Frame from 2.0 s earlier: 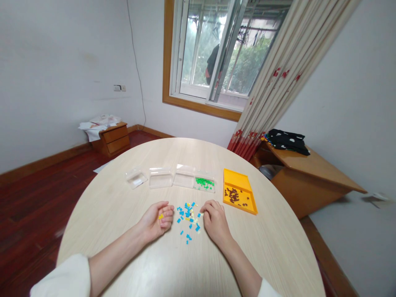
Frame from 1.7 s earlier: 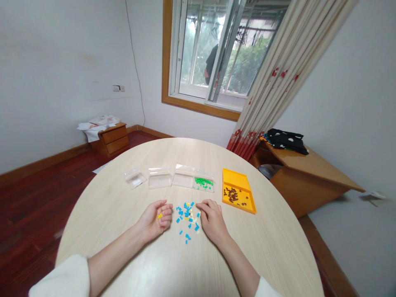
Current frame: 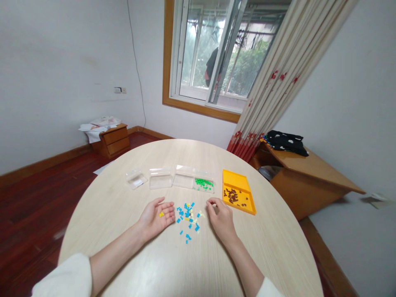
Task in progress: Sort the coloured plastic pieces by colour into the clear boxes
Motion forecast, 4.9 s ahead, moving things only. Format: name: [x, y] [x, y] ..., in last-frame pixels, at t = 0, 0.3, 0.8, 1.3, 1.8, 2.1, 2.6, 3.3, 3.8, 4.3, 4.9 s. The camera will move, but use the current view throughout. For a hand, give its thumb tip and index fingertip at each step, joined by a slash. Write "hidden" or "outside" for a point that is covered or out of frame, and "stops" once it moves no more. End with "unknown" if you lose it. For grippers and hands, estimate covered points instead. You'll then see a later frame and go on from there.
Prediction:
bunch of yellow plastic pieces: [162, 214] [165, 215] [164, 214] [164, 214] [163, 214] [163, 214] [171, 224] [165, 217] [161, 213] stops
left hand: [167, 199]/[172, 202] [167, 195]/[181, 201] [167, 195]/[181, 201] [166, 195]/[179, 201] [166, 195]/[179, 201] [166, 195]/[179, 202] [176, 202]/[191, 216] [173, 210]/[180, 200] [167, 208]/[177, 199] stops
right hand: [209, 204]/[206, 205] [211, 203]/[211, 203] [211, 202]/[214, 196] [222, 197]/[223, 195] [220, 198]/[224, 196] [219, 199]/[223, 195] [191, 210]/[194, 210] [197, 205]/[192, 202] [196, 208]/[189, 205] stops

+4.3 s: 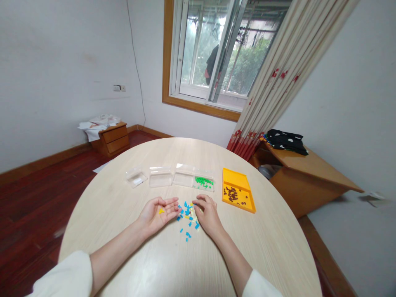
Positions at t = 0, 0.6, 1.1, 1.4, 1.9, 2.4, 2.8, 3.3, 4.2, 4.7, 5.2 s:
bunch of yellow plastic pieces: [161, 211] [161, 212] [161, 211] [163, 212] [162, 212] [166, 218] [164, 216] [161, 211] [160, 209] [161, 211] [167, 218]
small yellow plastic piece: hidden hidden hidden [199, 197] [210, 193] [184, 209] hidden hidden hidden hidden hidden
small yellow plastic piece: hidden hidden hidden hidden hidden hidden hidden hidden [201, 194] [210, 194] [178, 218]
left hand: [167, 206]/[176, 197] [167, 206]/[175, 197] [167, 206]/[175, 198] [168, 200]/[179, 200] [168, 198]/[179, 201] [173, 201]/[186, 208] [172, 203]/[181, 203] [169, 209]/[175, 196] [164, 202]/[174, 193] [165, 201]/[176, 197] [172, 204]/[184, 207]
right hand: [196, 206]/[191, 203] [194, 206]/[189, 203] [194, 206]/[191, 207] [199, 198]/[199, 198] [211, 194]/[211, 194] [188, 207]/[183, 208] [195, 202]/[191, 200] [193, 207]/[186, 204] [202, 197]/[205, 196] [211, 195]/[214, 194] [187, 208]/[191, 203]

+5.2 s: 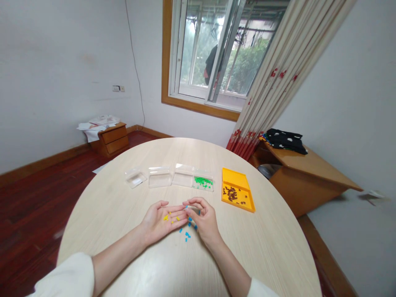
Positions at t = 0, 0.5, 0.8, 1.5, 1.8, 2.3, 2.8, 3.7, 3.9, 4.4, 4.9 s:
bunch of yellow plastic pieces: [166, 218] [161, 212] [161, 210] [160, 211] [160, 211] [160, 210] [160, 211] [160, 210] [164, 213] [165, 214] [161, 211]
left hand: [171, 204]/[184, 207] [169, 203]/[171, 199] [168, 201]/[171, 198] [166, 201]/[171, 198] [166, 200]/[171, 197] [166, 200]/[171, 197] [166, 200]/[171, 197] [165, 200]/[172, 197] [169, 199]/[180, 202] [170, 201]/[179, 204] [166, 201]/[171, 199]
right hand: [186, 208]/[191, 203] [194, 208]/[190, 208] [200, 208]/[191, 210] [202, 208]/[192, 208] [199, 211]/[191, 217] [199, 210]/[191, 215] [198, 210]/[187, 211] [192, 208]/[190, 210] [196, 202]/[192, 202] [195, 204]/[189, 197] [195, 216]/[185, 220]

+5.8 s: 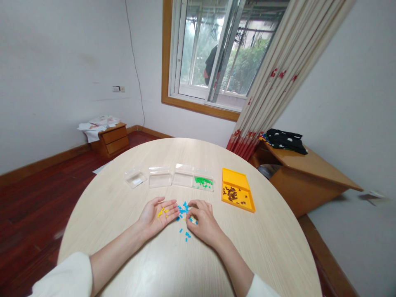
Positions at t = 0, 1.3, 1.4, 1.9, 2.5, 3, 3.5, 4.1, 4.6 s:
small yellow plastic piece: [187, 219] [182, 213] [176, 213] hidden hidden hidden hidden hidden hidden
small brown plastic piece: hidden hidden hidden hidden [193, 208] [218, 191] [236, 189] hidden hidden
left hand: [167, 200]/[175, 199] [172, 200]/[185, 208] [172, 201]/[184, 208] [172, 205]/[170, 206] [170, 204]/[169, 205] [170, 202]/[161, 208] [171, 206]/[169, 202] [166, 202]/[173, 197] [148, 185]/[142, 189]
right hand: [190, 219]/[187, 222] [189, 208]/[185, 205] [191, 206]/[187, 202] [198, 211]/[187, 212] [196, 207]/[193, 209] [220, 195]/[217, 194] [237, 192]/[234, 190] [200, 204]/[195, 203] [200, 205]/[195, 204]

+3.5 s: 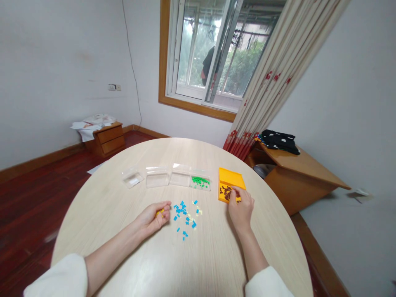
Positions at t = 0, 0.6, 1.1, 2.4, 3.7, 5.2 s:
small clear plastic box: [132, 177] [132, 177] [132, 177] [129, 176] [130, 176] [161, 208]
left hand: [168, 205]/[167, 202] [163, 201]/[170, 196] [145, 185]/[139, 189] [118, 176]/[116, 170] [130, 174]/[131, 180] [164, 205]/[150, 214]
right hand: [233, 191]/[230, 189] [198, 204]/[192, 202] [197, 205]/[192, 203] [199, 205]/[193, 205] [199, 205]/[194, 204] [176, 213]/[169, 202]

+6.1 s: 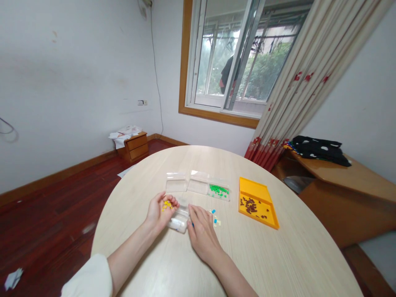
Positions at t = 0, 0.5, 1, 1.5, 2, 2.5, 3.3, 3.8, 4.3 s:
small clear plastic box: [179, 219] [178, 217] [178, 217] [179, 220] [155, 194] [154, 181] stops
bunch of yellow plastic pieces: [167, 205] [173, 212] [178, 216] [181, 220] [156, 193] [156, 181] stops
left hand: [166, 193]/[167, 196] [168, 193]/[174, 196] [168, 191]/[175, 194] [178, 208]/[174, 208] [151, 185]/[149, 190] [149, 179]/[149, 178] [147, 177]/[145, 174] [155, 179]/[153, 179] [188, 198]/[184, 204]
right hand: [191, 222]/[186, 206] [189, 224]/[186, 207] [189, 223]/[186, 207] [189, 223]/[185, 206] [194, 221]/[188, 208] [202, 219]/[196, 206] [221, 222]/[214, 216] [214, 225]/[210, 217] [222, 217]/[214, 210]

